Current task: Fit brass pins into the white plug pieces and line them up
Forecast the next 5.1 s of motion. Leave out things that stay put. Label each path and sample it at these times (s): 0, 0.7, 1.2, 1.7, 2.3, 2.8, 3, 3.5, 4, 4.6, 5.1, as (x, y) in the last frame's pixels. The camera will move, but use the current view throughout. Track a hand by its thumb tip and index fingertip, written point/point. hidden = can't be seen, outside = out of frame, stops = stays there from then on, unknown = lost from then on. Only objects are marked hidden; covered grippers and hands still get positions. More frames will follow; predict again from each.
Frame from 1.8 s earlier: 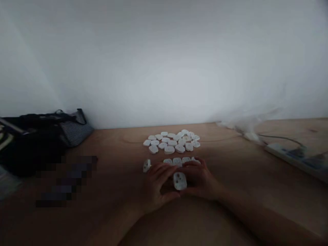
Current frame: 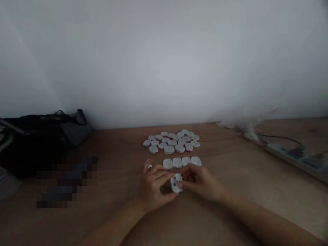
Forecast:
white plug piece: (177, 183) (178, 183) (176, 181) (157, 160) (154, 163) stops
white plug piece: (168, 164) (168, 164) (168, 164) (168, 164) (168, 164) (169, 162) (176, 169) (181, 183) (181, 179) (180, 180) (180, 183)
brass pin: hidden hidden hidden hidden hidden hidden hidden hidden (167, 178) (174, 179) (177, 182)
left hand: (178, 192)/(178, 178) (180, 193)/(179, 178) (177, 191)/(178, 173) (158, 167)/(156, 156) (157, 171)/(156, 154) (170, 167)/(172, 154) (176, 178)/(177, 158) (172, 185)/(173, 173) (163, 180)/(165, 184) (170, 180)/(176, 178) (171, 187)/(181, 187)
right hand: (180, 185)/(182, 179) (181, 191)/(177, 176) (179, 195)/(171, 176) (182, 180)/(180, 170) (184, 177)/(182, 168) (185, 178)/(182, 170) (183, 189)/(179, 166) (181, 196)/(176, 177) (183, 191)/(179, 174) (182, 194)/(177, 179) (181, 197)/(177, 179)

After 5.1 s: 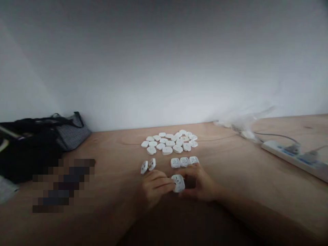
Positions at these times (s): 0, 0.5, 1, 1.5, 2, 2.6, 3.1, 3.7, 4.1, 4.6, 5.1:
left hand: (170, 188)/(179, 187) (173, 194)/(178, 185) (170, 188)/(170, 184) (176, 181)/(176, 179) (176, 176)/(176, 178) (166, 174)/(168, 178) (169, 177)/(172, 179) (170, 183)/(177, 183) (171, 183)/(179, 176) (178, 198)/(176, 172) (179, 195)/(177, 175)

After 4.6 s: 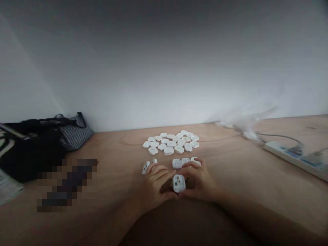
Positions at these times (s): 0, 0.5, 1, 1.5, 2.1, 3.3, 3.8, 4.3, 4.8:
white plug piece: (178, 183) (176, 185) (176, 183) (176, 183) (175, 183) (176, 180) (169, 161) (163, 163) (163, 163)
brass pin: hidden hidden (185, 178) (183, 175) (179, 181) hidden hidden hidden hidden
left hand: (179, 198)/(177, 172) (180, 195)/(178, 175) (179, 196)/(177, 175) (178, 196)/(177, 174) (178, 195)/(177, 175) (178, 192)/(176, 171) (154, 171)/(153, 154) (163, 179)/(164, 180) (174, 189)/(176, 184)
right hand: (179, 198)/(177, 176) (180, 201)/(174, 179) (189, 179)/(188, 180) (186, 174)/(182, 177) (180, 182)/(181, 184) (177, 196)/(176, 176) (169, 168)/(170, 156) (167, 170)/(168, 157) (176, 171)/(175, 158)

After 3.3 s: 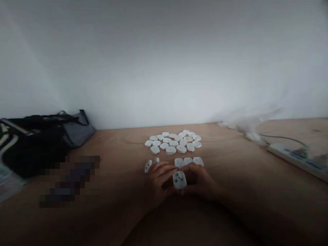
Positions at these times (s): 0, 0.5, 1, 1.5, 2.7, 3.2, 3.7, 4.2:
white plug piece: (179, 180) (172, 160) (166, 162) stops
white plug piece: (179, 163) (179, 163) (179, 163) (177, 163) (182, 179) (182, 181) (188, 174) (184, 184)
brass pin: hidden hidden hidden hidden hidden hidden (178, 184) (177, 177)
left hand: (181, 192)/(179, 170) (156, 170)/(156, 153) (166, 178)/(166, 179) (176, 189)/(178, 183) (174, 180)/(177, 182) (179, 183)/(177, 178) (176, 188)/(180, 184) (173, 178)/(175, 178)
right hand: (180, 196)/(179, 175) (172, 167)/(172, 156) (169, 169)/(170, 156) (178, 171)/(177, 157) (182, 188)/(182, 174) (180, 192)/(180, 176) (188, 184)/(188, 167) (184, 197)/(180, 177)

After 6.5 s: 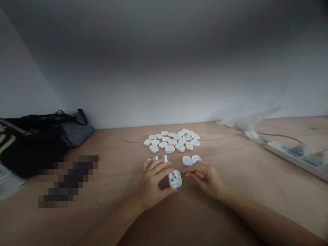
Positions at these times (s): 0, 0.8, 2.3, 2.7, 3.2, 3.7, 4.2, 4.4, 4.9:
white plug piece: (175, 179) (177, 180) (173, 159) stops
white plug piece: (187, 161) (187, 161) (187, 161) (186, 162) (181, 177) (181, 178) (181, 179) (182, 179) (178, 182)
left hand: (176, 190)/(175, 171) (180, 191)/(178, 173) (172, 180)/(172, 178) (172, 174)/(174, 176) (171, 176)/(172, 176) (174, 179)/(176, 181) (176, 180)/(178, 182) (178, 181)/(177, 179) (179, 195)/(179, 175)
right hand: (189, 173)/(184, 174) (185, 182)/(181, 184) (182, 166)/(181, 154) (187, 168)/(185, 156) (183, 185)/(180, 170) (182, 187)/(180, 172) (181, 186)/(180, 173) (181, 188)/(180, 174) (179, 199)/(180, 172)

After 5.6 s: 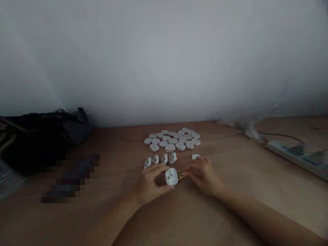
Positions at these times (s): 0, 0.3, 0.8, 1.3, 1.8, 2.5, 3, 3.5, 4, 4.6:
white plug piece: (172, 177) (173, 178) (174, 181) (180, 180) (192, 168) (183, 181) (183, 184) (181, 184) (180, 179) (181, 157)
brass pin: (182, 173) (177, 177) (176, 180) hidden hidden hidden hidden hidden hidden hidden
left hand: (173, 186)/(171, 170) (174, 187)/(173, 172) (178, 192)/(175, 175) (182, 191)/(177, 171) (179, 185)/(177, 181) (177, 174)/(177, 178) (179, 177)/(177, 181) (179, 174)/(176, 178) (178, 172)/(178, 179) (163, 175)/(163, 178)
right hand: (184, 174)/(184, 176) (180, 178)/(181, 180) (177, 181)/(182, 176) (181, 200)/(175, 174) (191, 179)/(191, 164) (184, 196)/(179, 174) (182, 200)/(180, 179) (181, 202)/(177, 176) (179, 195)/(177, 172) (180, 164)/(180, 149)

